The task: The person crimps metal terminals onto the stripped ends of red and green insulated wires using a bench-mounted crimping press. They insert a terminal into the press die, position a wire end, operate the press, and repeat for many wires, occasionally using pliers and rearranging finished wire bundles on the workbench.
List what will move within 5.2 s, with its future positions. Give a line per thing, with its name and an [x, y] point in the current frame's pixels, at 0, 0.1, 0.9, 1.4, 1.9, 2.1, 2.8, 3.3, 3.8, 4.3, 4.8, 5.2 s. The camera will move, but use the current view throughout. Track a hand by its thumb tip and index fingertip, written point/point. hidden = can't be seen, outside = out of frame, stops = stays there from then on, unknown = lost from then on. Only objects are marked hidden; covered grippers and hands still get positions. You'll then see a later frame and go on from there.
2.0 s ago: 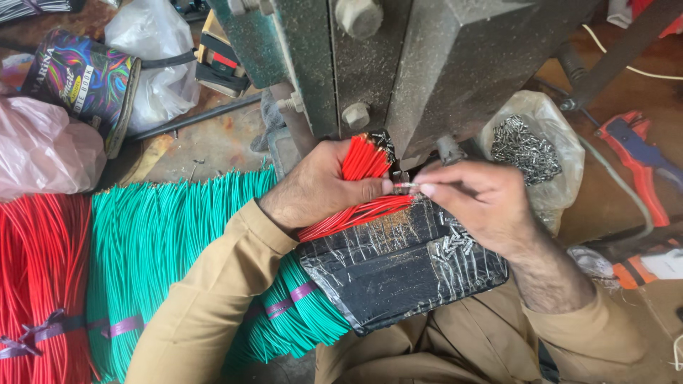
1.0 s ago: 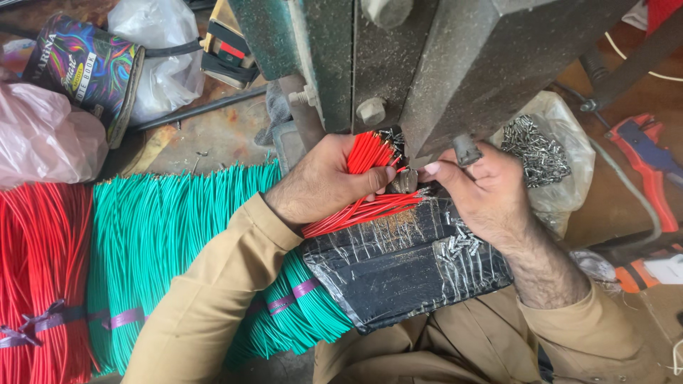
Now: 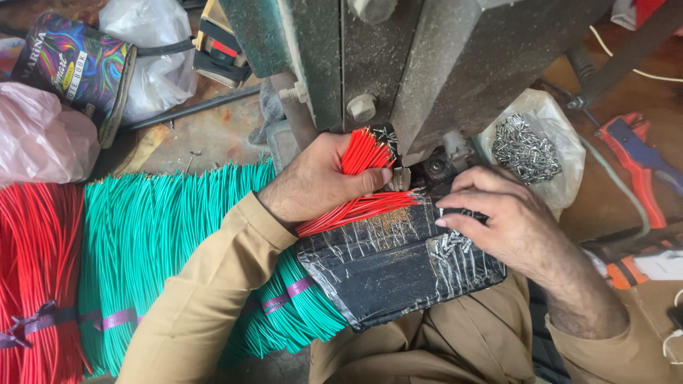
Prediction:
small metal terminal: [441, 213] [438, 214] [405, 168] [404, 169] hidden hidden hidden hidden hidden hidden hidden hidden
small metal terminal: hidden hidden hidden hidden hidden hidden hidden hidden [460, 179] [404, 168] [403, 167] hidden
right hand: [446, 222]/[446, 208] [445, 216]/[445, 209] [418, 170]/[421, 172] [422, 179]/[419, 170] [459, 205]/[458, 195] [452, 180]/[447, 171] [424, 168]/[421, 171] [458, 206]/[446, 195] [463, 189]/[466, 177] [419, 170]/[415, 167] [418, 172]/[416, 168] [473, 213]/[464, 200]

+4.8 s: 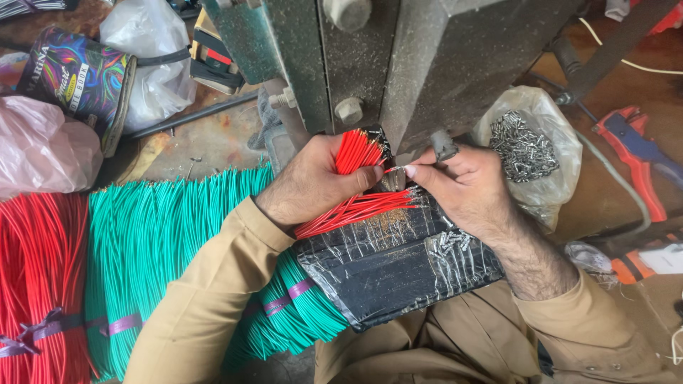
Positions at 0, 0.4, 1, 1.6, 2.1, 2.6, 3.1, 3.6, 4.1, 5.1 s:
small metal terminal: hidden hidden hidden hidden hidden hidden [433, 167] [401, 168] [401, 167] hidden
right hand: [414, 172]/[412, 168] [470, 211]/[461, 198] [465, 203]/[466, 196] [423, 164]/[420, 160] [417, 170]/[434, 181] [455, 208]/[448, 193] [446, 175]/[441, 170] [414, 170]/[414, 170] [418, 178]/[412, 168] [421, 169]/[418, 165]

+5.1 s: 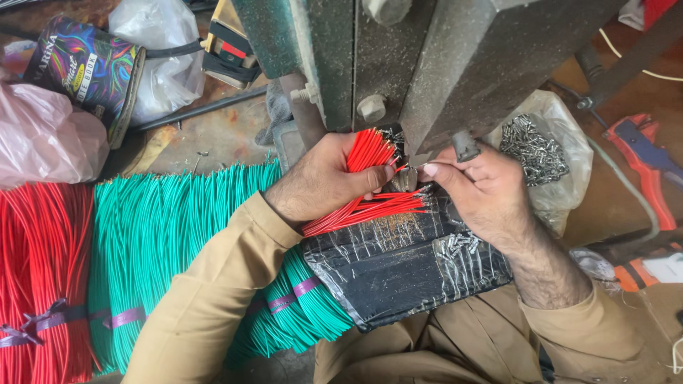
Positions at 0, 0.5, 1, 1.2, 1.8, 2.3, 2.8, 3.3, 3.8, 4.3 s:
left hand: [390, 175]/[393, 173] [391, 176]/[393, 170] [400, 189]/[394, 177] [397, 187]/[394, 172] [389, 177]/[391, 176] [378, 181]/[387, 177] [397, 189]/[388, 178] [395, 182]/[394, 173] [389, 177]/[393, 173] [391, 174]/[391, 173]
right hand: [432, 170]/[429, 166] [425, 171]/[425, 170] [465, 228]/[460, 217] [461, 215]/[459, 206] [436, 166]/[431, 157] [429, 171]/[426, 166] [483, 208]/[472, 195] [476, 197]/[469, 184] [442, 169]/[437, 161] [425, 168]/[425, 171]

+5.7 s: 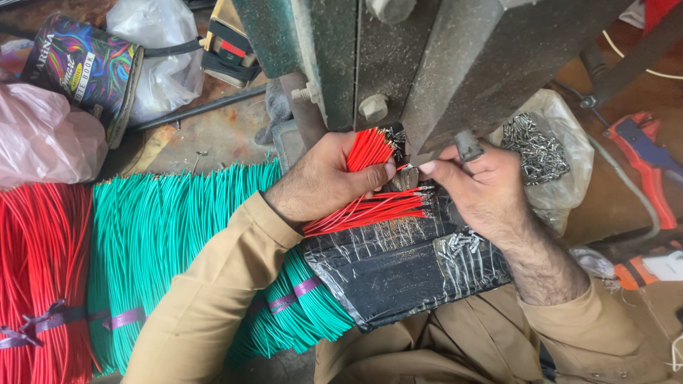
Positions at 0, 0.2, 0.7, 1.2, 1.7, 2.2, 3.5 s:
small metal terminal: [412, 165] [411, 168] [423, 192] hidden hidden hidden hidden
right hand: [428, 166]/[428, 166] [428, 169]/[432, 172] [444, 196]/[438, 188] [466, 208]/[464, 197] [466, 210]/[463, 195] [482, 201]/[473, 189] [471, 199]/[467, 192]

